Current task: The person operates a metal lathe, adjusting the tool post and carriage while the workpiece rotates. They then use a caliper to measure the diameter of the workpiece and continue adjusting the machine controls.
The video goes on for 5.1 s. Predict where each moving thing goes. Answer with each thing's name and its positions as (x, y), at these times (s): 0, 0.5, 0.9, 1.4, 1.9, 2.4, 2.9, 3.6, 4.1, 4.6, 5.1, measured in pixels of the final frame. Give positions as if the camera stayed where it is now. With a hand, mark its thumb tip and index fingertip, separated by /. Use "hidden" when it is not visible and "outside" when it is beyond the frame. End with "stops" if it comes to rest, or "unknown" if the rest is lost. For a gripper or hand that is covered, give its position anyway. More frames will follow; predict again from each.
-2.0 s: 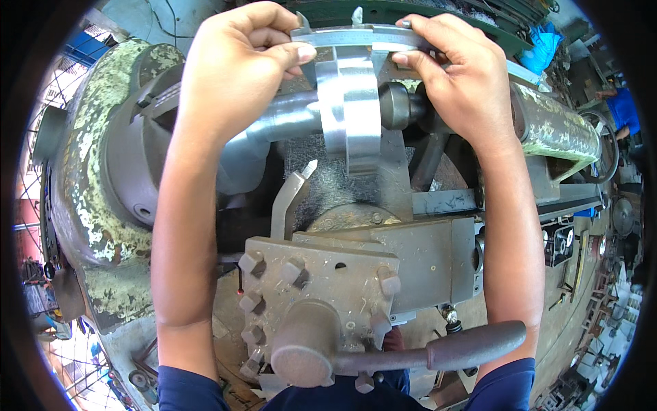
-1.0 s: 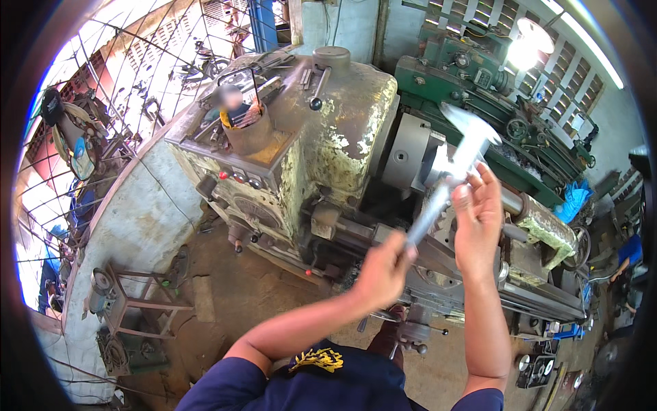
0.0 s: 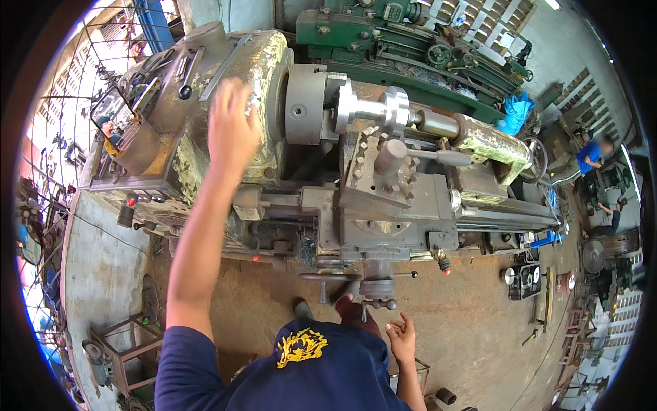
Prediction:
black carriage handwheel: (328, 277) (328, 284) (328, 289) (330, 278) (330, 278) (330, 278) (331, 279) (335, 263) (335, 267) stops
left hand: (253, 112)/(247, 96) (298, 277)/(302, 284) (304, 281)/(306, 281) (281, 274)/(281, 277) (225, 241)/(219, 238) (255, 260)/(254, 259) (298, 279)/(301, 287) (309, 282)/(312, 287) (304, 282)/(308, 284) stops
right hand: (387, 328)/(402, 314) (375, 311)/(385, 298) (377, 316)/(383, 301) (388, 312)/(387, 301) (392, 303)/(384, 295) (381, 307)/(400, 291) (372, 309)/(396, 289) (373, 314)/(393, 290) (377, 315)/(390, 295) (368, 306)/(400, 287) (370, 300)/(398, 286)

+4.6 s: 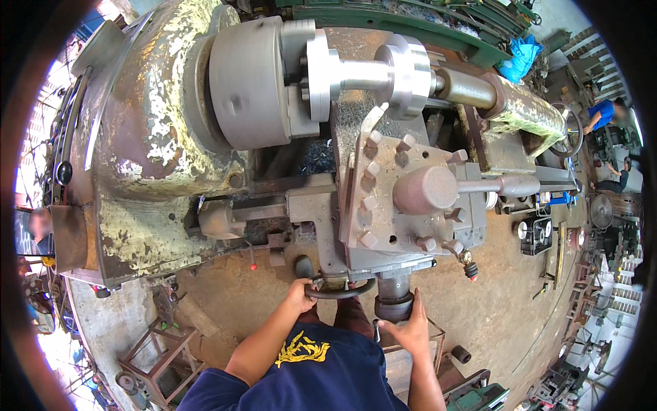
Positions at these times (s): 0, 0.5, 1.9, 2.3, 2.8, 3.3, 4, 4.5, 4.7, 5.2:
cross-slide dial with crank: (394, 305) (395, 302) (395, 302) (394, 302) (395, 301) (394, 302) (394, 302) (394, 298) (399, 291) (399, 291)
left hand: (309, 278)/(310, 282) (308, 280)/(309, 283) (311, 281)/(315, 280) (310, 280)/(314, 278) (311, 278)/(314, 277) (311, 275)/(314, 278) (311, 279)/(315, 279) (294, 280)/(301, 284) (209, 298)/(213, 301) (118, 272)/(113, 273)
right hand: (381, 321)/(416, 293) (383, 313)/(413, 289) (388, 311)/(406, 285) (388, 310)/(403, 284) (395, 308)/(401, 285) (392, 316)/(424, 289) (396, 307)/(395, 288) (407, 297)/(403, 281) (437, 274)/(429, 267) (429, 250)/(436, 244)

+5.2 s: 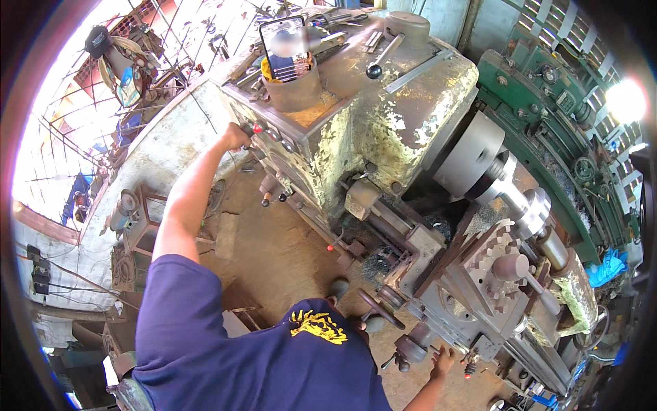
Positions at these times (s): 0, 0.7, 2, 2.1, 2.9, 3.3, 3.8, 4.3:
cross-slide dial with crank: (410, 349) (410, 349) (394, 350) (394, 351) (402, 348) stops
left hand: (251, 144)/(244, 139) (315, 257)/(298, 245) (397, 348)/(397, 338) (397, 348)/(397, 338) (410, 351)/(409, 345) (384, 323)/(385, 309) (366, 303)/(365, 295) (373, 307)/(371, 300)
right hand: (443, 347)/(449, 349) (441, 348)/(442, 352) (413, 346)/(415, 349) (409, 347)/(412, 349) (390, 354)/(422, 357) (394, 351)/(422, 357) stops

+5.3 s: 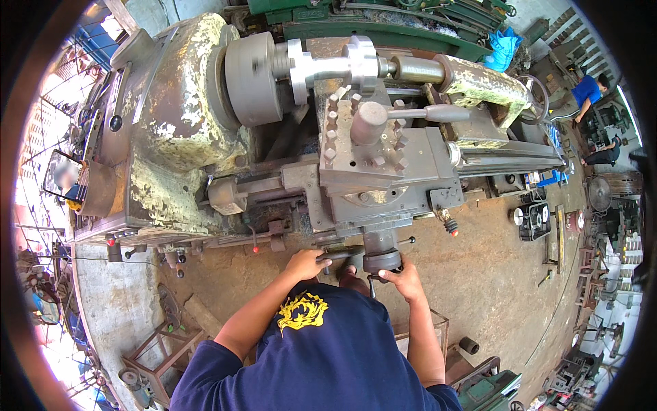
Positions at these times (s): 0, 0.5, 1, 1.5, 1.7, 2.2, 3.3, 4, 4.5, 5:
right hand: (378, 273)/(391, 255) (365, 271)/(403, 244) (366, 270)/(405, 245) (368, 270)/(402, 244) (367, 270)/(403, 245) (370, 270)/(400, 245) (368, 265)/(405, 241) (373, 265)/(406, 240) stops

